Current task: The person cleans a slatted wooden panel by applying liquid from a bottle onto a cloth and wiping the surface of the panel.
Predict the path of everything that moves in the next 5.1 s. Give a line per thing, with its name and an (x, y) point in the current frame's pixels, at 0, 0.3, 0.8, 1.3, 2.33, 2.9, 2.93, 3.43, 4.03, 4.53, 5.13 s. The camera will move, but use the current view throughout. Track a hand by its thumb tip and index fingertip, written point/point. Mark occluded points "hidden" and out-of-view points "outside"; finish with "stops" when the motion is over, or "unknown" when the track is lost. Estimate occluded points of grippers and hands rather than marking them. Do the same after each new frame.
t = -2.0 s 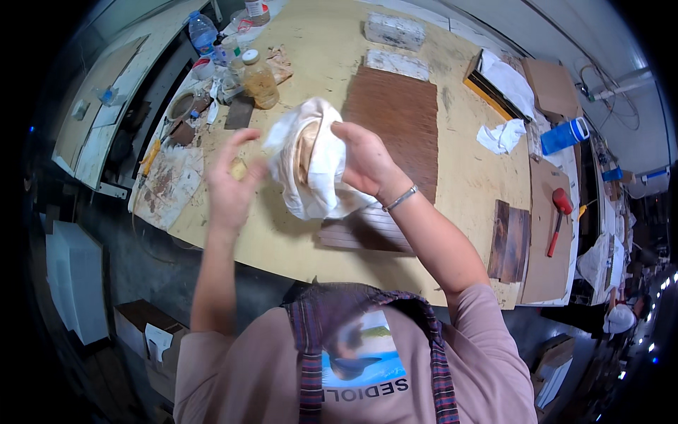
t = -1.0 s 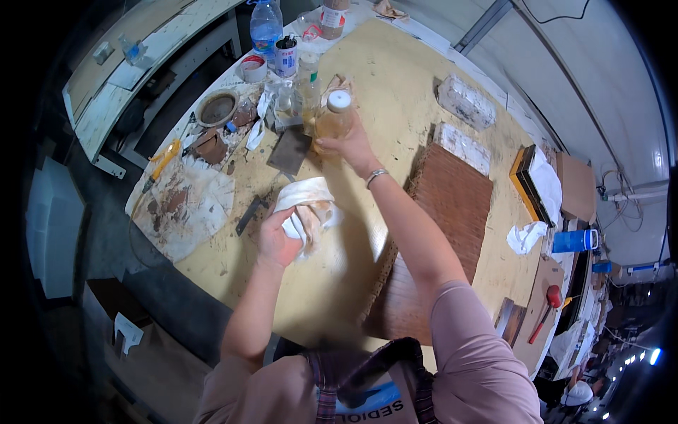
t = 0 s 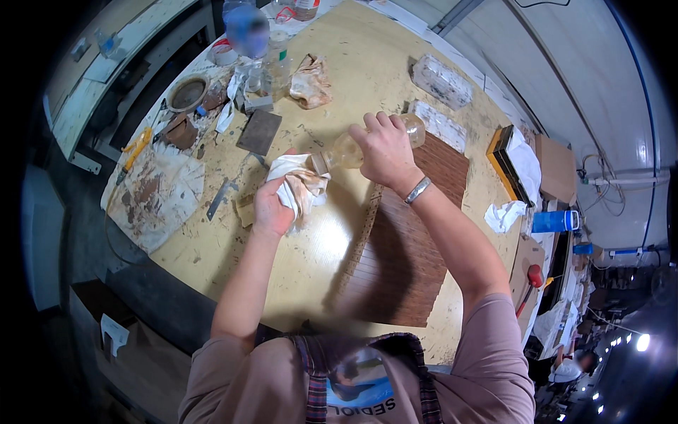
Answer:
stained white cloth: (300, 183) (292, 186) (299, 193) (395, 218) (417, 191) (437, 165) (437, 164) (434, 154) (397, 155) (409, 133) (438, 155)
white-capped bottle of amber liquid: (369, 143) (354, 142) (324, 108) stops
left hand: (284, 172)/(294, 151) (274, 175)/(282, 153) (285, 180)/(295, 162) (403, 246)/(431, 237) (410, 214)/(432, 212) (438, 176)/(453, 174) (438, 176)/(453, 175) (436, 169)/(451, 162) (381, 188)/(402, 176) (412, 156)/(428, 154) (437, 176)/(452, 172)
right hand: (370, 152)/(358, 138) (355, 146)/(346, 132) (310, 125)/(331, 95) (434, 227)/(451, 211) (441, 225)/(446, 219) (437, 229)/(442, 223) stops

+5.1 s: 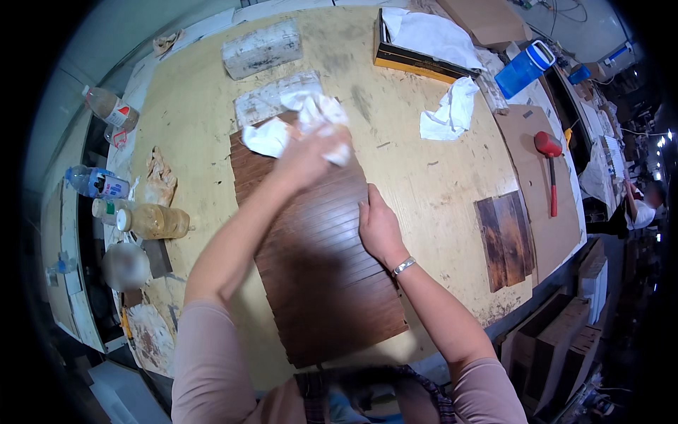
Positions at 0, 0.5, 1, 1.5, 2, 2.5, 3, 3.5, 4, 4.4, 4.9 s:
stained white cloth: (300, 127) (279, 113) (282, 110) (288, 105) (291, 100) (281, 108) (250, 208) (228, 265) (220, 318) (230, 336) (227, 325)
left hand: (319, 148)/(334, 127) (303, 130)/(318, 121) (292, 137)/(308, 128) (307, 134)/(319, 123) (302, 131)/(312, 123) (302, 128)/(315, 123) (245, 218)/(254, 214) (194, 260)/(210, 251) (163, 324)/(169, 315) (193, 338)/(162, 317) (206, 333)/(206, 312)
right hand: (363, 204)/(371, 190) (361, 205)/(368, 191) (366, 182)/(376, 161) (334, 109)/(329, 96) (333, 109)/(329, 98) (332, 109)/(327, 98) (328, 111)/(333, 102) (257, 238)/(261, 233) (245, 266)/(250, 267) (237, 300)/(235, 308) (218, 274)/(222, 275)

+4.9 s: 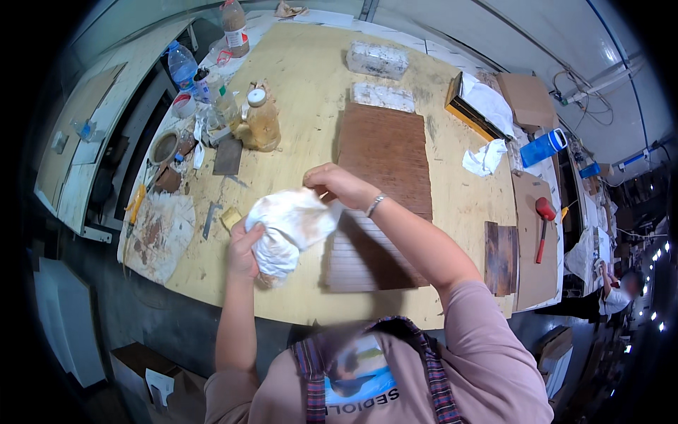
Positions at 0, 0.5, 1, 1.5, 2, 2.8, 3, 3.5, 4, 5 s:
stained white cloth: (286, 228) (259, 204) (269, 193) (265, 195) (267, 196) (367, 118) (385, 126) (395, 126) (382, 117) (370, 140)
white-capped bottle of amber liquid: (262, 122) (260, 117) (299, 135) (294, 133) (259, 121) (261, 128) stops
left hand: (263, 226)/(272, 209) (246, 193)/(250, 182) (257, 180)/(259, 166) (255, 183)/(256, 168) (257, 186)/(261, 176) (384, 141)/(398, 123) (397, 146)/(411, 130) (390, 147)/(415, 141) (388, 135)/(399, 139) (361, 165)/(383, 163)
right hand: (306, 181)/(305, 186) (253, 138)/(267, 110) (303, 146)/(290, 134) (298, 139)/(290, 133) (253, 147)/(261, 112) (413, 159)/(419, 152) (413, 159)/(417, 153) (412, 159)/(417, 153) (408, 156)/(418, 147) (409, 154)/(417, 146)

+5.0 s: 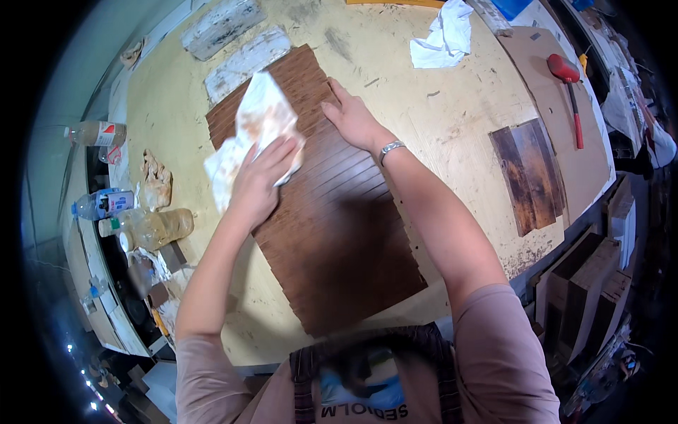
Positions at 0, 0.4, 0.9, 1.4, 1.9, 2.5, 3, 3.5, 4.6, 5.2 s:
stained white cloth: (254, 138) (241, 163) (262, 174) (243, 180) (256, 242) (349, 266) (301, 285) (310, 297) (286, 265) (339, 301)
left hand: (267, 175)/(292, 149) (265, 216)/(271, 187) (270, 212)/(295, 188) (249, 230)/(265, 207) (286, 270)/(299, 245) (372, 303)/(399, 277) (320, 323)/(333, 302) (306, 318)/(308, 297) (303, 290)/(320, 271) (325, 315)/(326, 294)
right hand: (321, 106)/(332, 81) (326, 119)/(339, 89) (331, 122)/(341, 95) (331, 122)/(341, 94) (412, 232)/(425, 161) (395, 275)/(403, 229) (393, 279)/(402, 228) (376, 312)/(368, 303) (371, 294)/(367, 259) (361, 319)/(325, 302)

